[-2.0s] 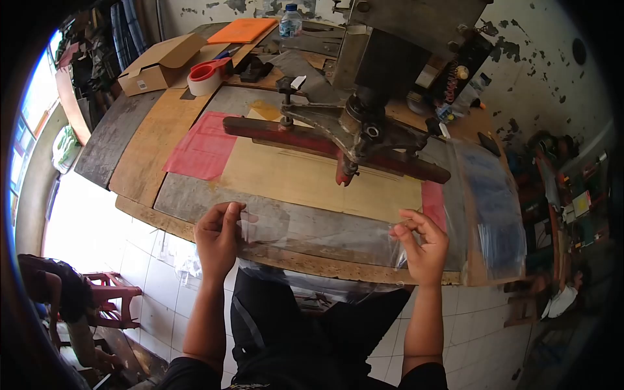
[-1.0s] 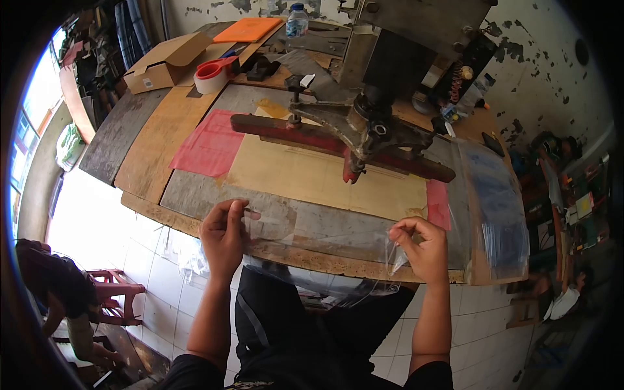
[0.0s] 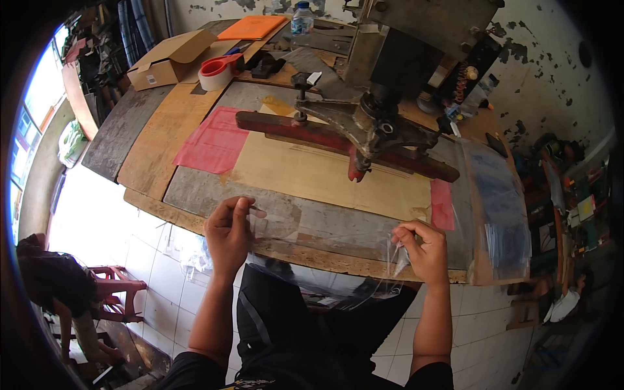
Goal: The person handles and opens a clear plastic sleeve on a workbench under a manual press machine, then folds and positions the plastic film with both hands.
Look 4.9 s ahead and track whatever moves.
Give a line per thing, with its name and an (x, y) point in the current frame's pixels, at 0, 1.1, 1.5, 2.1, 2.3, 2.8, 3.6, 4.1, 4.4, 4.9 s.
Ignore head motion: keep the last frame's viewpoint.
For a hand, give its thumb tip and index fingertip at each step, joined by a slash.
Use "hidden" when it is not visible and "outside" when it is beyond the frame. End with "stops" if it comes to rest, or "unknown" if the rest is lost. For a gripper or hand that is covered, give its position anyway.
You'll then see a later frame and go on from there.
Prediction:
clear plastic sleeve: (326, 253) (321, 253) (323, 254) (324, 252) (325, 251) (324, 253) (336, 257) (342, 258) stops
left hand: (243, 199)/(252, 202) (242, 199)/(252, 203) (243, 199)/(253, 204) (245, 198)/(254, 203) (245, 198)/(255, 203) (244, 199)/(254, 204) (265, 203)/(276, 204) (275, 207)/(284, 206) (271, 203)/(280, 205) (262, 199)/(271, 202)
right hand: (398, 230)/(397, 232) (404, 231)/(402, 237) (403, 238)/(401, 240) (406, 233)/(401, 235) (407, 231)/(402, 233) (411, 231)/(406, 232) (426, 230)/(423, 230) (428, 233)/(426, 232) (430, 235)/(429, 234) (427, 238)/(423, 237)

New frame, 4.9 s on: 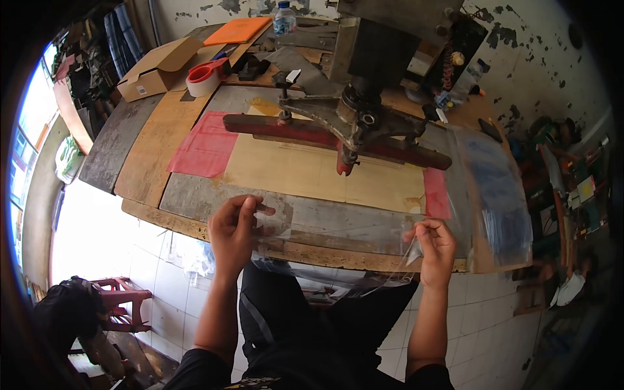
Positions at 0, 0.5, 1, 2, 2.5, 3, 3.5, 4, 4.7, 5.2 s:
clear plastic sleeve: (333, 248) (328, 263) (328, 267) (325, 275) (342, 253) (338, 245) (340, 243) (335, 243) (333, 223) (335, 221)
left hand: (251, 199)/(261, 201) (244, 216)/(251, 217) (243, 224)/(249, 224) (220, 224)/(230, 223) (247, 191)/(255, 193) (264, 184)/(268, 186) (268, 181)/(271, 183) (272, 171)/(271, 176) (271, 162)/(269, 162) (274, 169)/(275, 162)
right hand: (420, 227)/(417, 226) (406, 249)/(406, 246) (406, 253)/(406, 251) (414, 258)/(413, 253) (436, 222)/(427, 227) (424, 201)/(418, 207) (418, 199)/(413, 205) (407, 190)/(406, 196) (397, 179)/(398, 177) (402, 187)/(399, 177)

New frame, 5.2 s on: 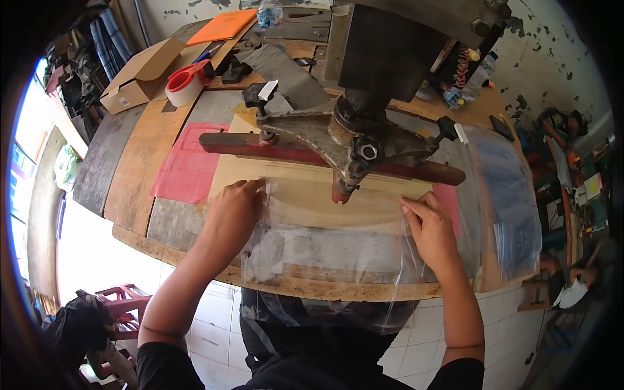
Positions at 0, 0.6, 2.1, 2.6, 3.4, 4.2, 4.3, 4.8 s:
left hand: (260, 196)/(261, 185) (268, 185)/(271, 170) (267, 182)/(267, 171) (257, 200)/(255, 189) outside/(359, 385) (349, 372)/(373, 357) (348, 376)/(372, 357) (352, 381)/(378, 365)
right hand: (409, 210)/(405, 198) (413, 198)/(410, 188) (412, 196)/(408, 184) (429, 222)/(428, 213) outside outside outside outside

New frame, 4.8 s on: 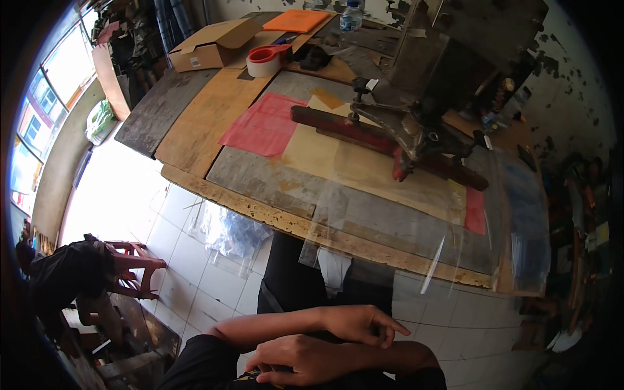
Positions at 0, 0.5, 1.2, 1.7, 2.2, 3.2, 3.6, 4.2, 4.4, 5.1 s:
left hand: (385, 346)/(410, 333) (386, 335)/(424, 303) (393, 306)/(410, 273) (351, 239)/(333, 206) (336, 170)/(325, 128) (261, 221)/(249, 198) stops
right hand: (263, 380)/(249, 367) (263, 365)/(264, 355) (269, 357)/(270, 353) (287, 371)/(287, 358) (322, 359)/(321, 346) (467, 284)/(481, 268) stops

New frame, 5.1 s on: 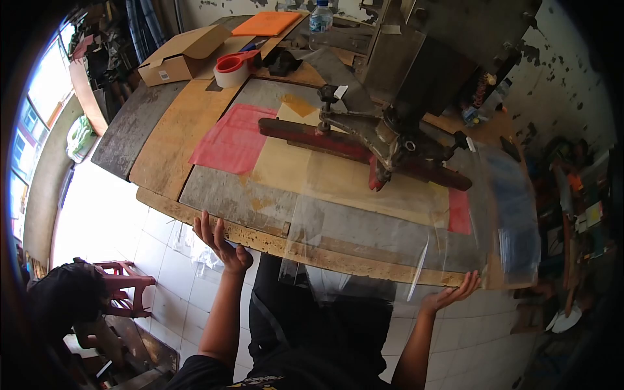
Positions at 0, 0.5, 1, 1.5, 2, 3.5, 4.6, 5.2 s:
clear plastic sleeve: (367, 226) (367, 226) (367, 226) (367, 226) (367, 226) (377, 251) (374, 238) (364, 234)
left hand: (239, 244)/(219, 219) (239, 245)/(220, 219) (240, 246)/(220, 218) (239, 244)/(220, 218) (238, 245)/(219, 218) (276, 232)/(272, 209) (305, 218)/(302, 219) (290, 201)/(285, 216)
right hand: (454, 289)/(471, 272) (472, 243)/(469, 238) (467, 235)/(464, 231) (480, 246)/(474, 240) (477, 245)/(470, 241) (458, 252)/(454, 256) (461, 243)/(454, 245) (449, 249)/(446, 250)

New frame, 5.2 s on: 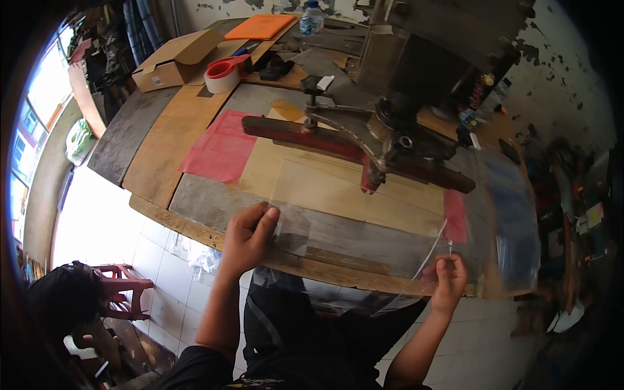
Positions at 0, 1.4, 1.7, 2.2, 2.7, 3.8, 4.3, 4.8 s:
left hand: (274, 212)/(270, 226) (277, 215)/(277, 223) (277, 215)/(273, 226) (276, 215)/(267, 233) (275, 216)/(270, 230) (276, 218)/(278, 224) (278, 227)/(286, 211) (277, 230)/(287, 206)
right hand: (442, 259)/(439, 259) (443, 260)/(441, 259) (442, 260)/(440, 259) (442, 260)/(440, 260) (442, 260)/(440, 260) (443, 259)/(441, 259) (452, 249)/(447, 251) (451, 248)/(447, 250)

